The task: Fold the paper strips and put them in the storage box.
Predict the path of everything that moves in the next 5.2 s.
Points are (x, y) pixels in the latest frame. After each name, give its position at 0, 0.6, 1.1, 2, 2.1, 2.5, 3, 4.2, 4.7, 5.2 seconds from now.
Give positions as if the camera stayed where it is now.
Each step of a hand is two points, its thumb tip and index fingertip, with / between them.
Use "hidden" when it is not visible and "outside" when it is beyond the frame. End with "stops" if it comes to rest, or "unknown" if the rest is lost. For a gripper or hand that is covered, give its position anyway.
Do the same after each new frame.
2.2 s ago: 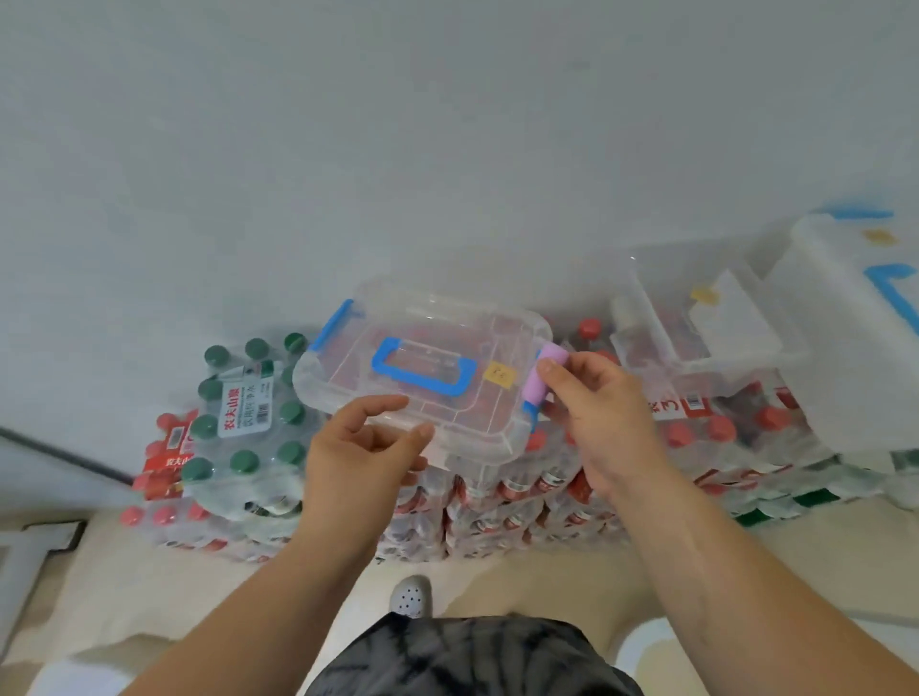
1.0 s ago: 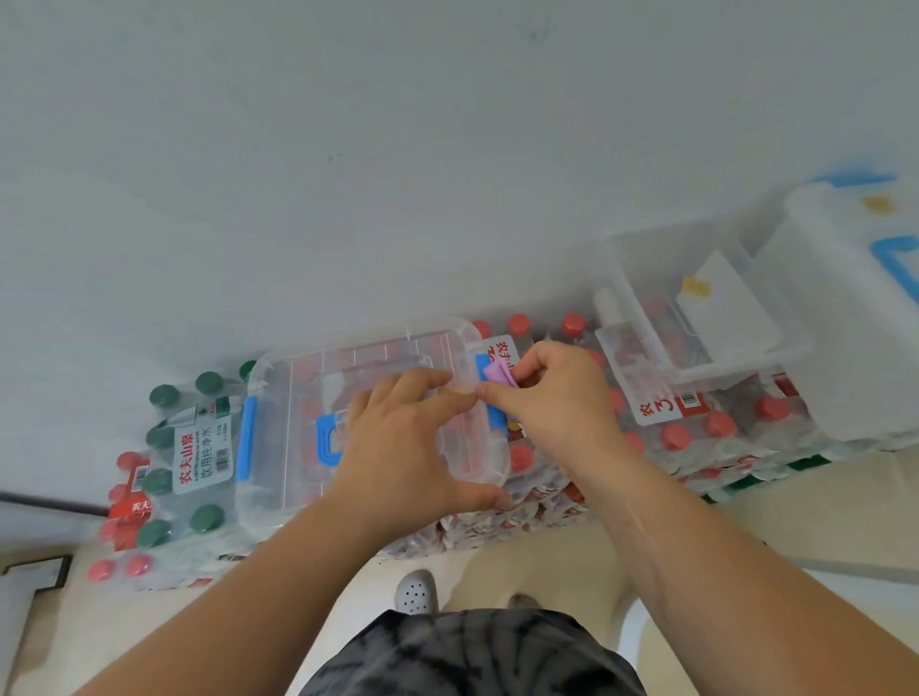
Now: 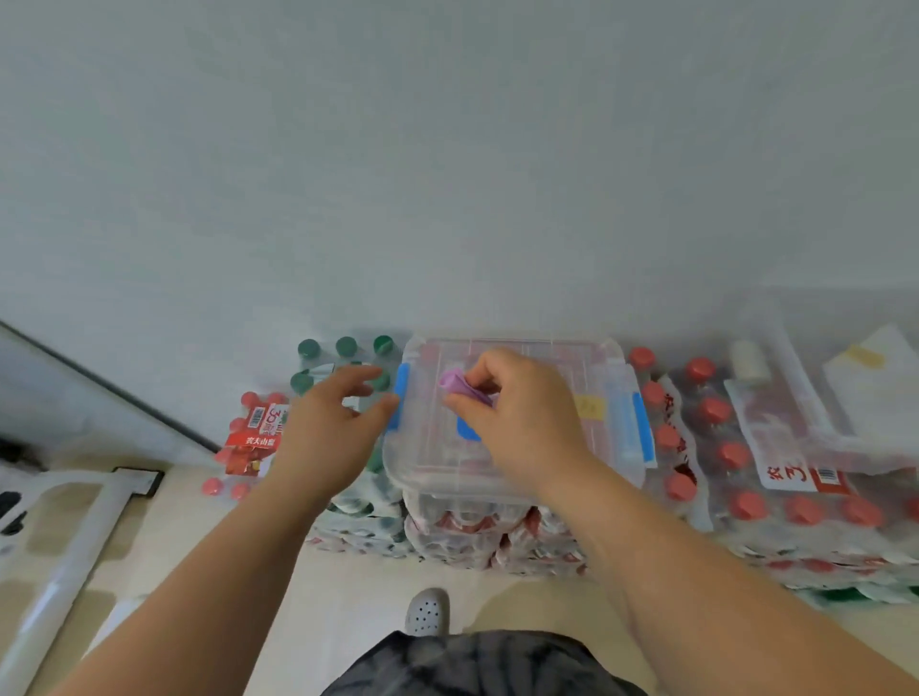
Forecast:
folded pink paper strip: (462, 385) (444, 378) (527, 381) (681, 426) (681, 428) (678, 428) (672, 426) (404, 391) (446, 376) (459, 420)
clear box lid with blue handle: (510, 413) (510, 413) (503, 401) (508, 407) (506, 405) (504, 399) (496, 365) (343, 396) (326, 401) (326, 401)
left hand: (394, 392)/(384, 368) (383, 404)/(388, 378) (495, 429)/(504, 401) (601, 521)/(556, 439) (598, 515)/(557, 437) (593, 504)/(553, 430) (591, 467)/(571, 372) (358, 450)/(362, 386) (389, 376)/(391, 351) (417, 422)/(411, 361)
right hand: (445, 390)/(471, 398) (442, 387)/(464, 392) (527, 390)/(544, 398) (649, 425)/(675, 439) (649, 426)/(672, 439) (648, 429)/(667, 441) (641, 424)/(662, 441) (411, 395)/(430, 409) (446, 380)/(469, 392) (468, 429)/(469, 423)

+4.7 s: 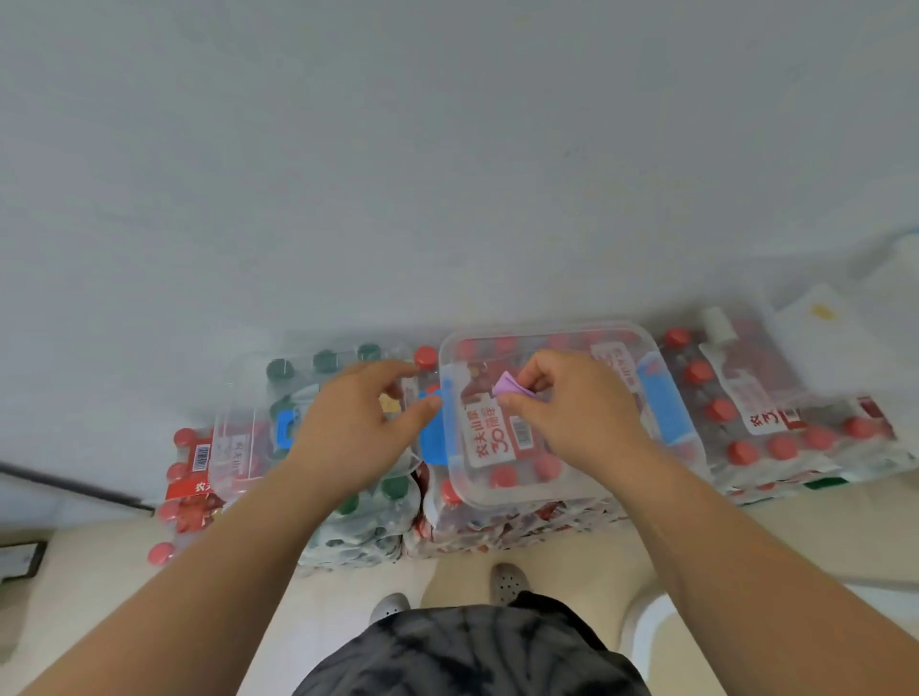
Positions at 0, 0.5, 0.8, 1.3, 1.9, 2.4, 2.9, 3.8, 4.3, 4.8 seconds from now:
folded pink paper strip: (511, 386) (502, 425) (495, 453) (473, 443) (478, 448) (498, 455) (498, 455) (498, 455) (498, 455) hidden
clear box lid with blue handle: (316, 423) (316, 423) (316, 423) (316, 423) (316, 423) (316, 423) (316, 423) (297, 413) (377, 323) (542, 383)
clear storage box with blue latches: (564, 416) (570, 416) (576, 409) stops
left hand: (436, 394)/(423, 365) (471, 438)/(447, 372) (455, 417)/(447, 375) (448, 429)/(447, 372) (449, 418)/(448, 362) (422, 402)/(418, 366) (254, 417)/(229, 388) (194, 408)/(156, 392) (277, 308)/(191, 254) (504, 359)/(480, 310)
right hand: (496, 388)/(522, 397) (507, 432)/(503, 425) (513, 464)/(505, 457) (479, 444)/(488, 448) (484, 451)/(480, 449) (484, 361)/(492, 383) (279, 408)/(306, 360) (286, 393)/(346, 358) (428, 321)/(508, 261) (672, 400)/(684, 364)

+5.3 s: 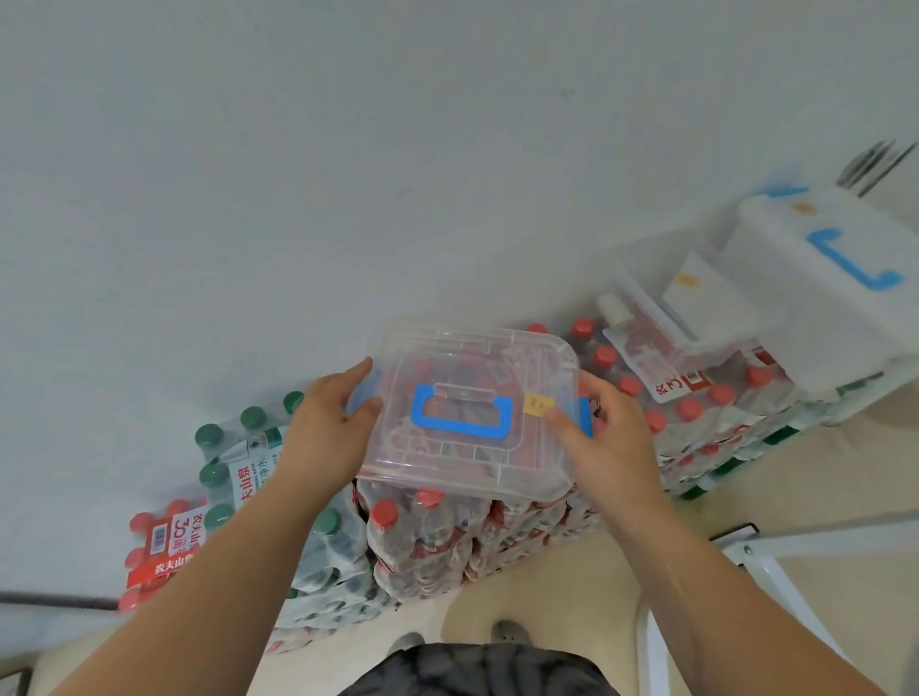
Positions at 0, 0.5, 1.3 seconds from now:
clear box lid with blue handle: (465, 408) (466, 412) (507, 381)
clear storage box with blue latches: (468, 428) (461, 432) (509, 400)
left hand: (375, 395)/(365, 355) (363, 421)/(361, 375) (403, 369)/(404, 337)
right hand: (541, 401)/(569, 368) (538, 409)/(549, 371) (621, 380)/(621, 372)

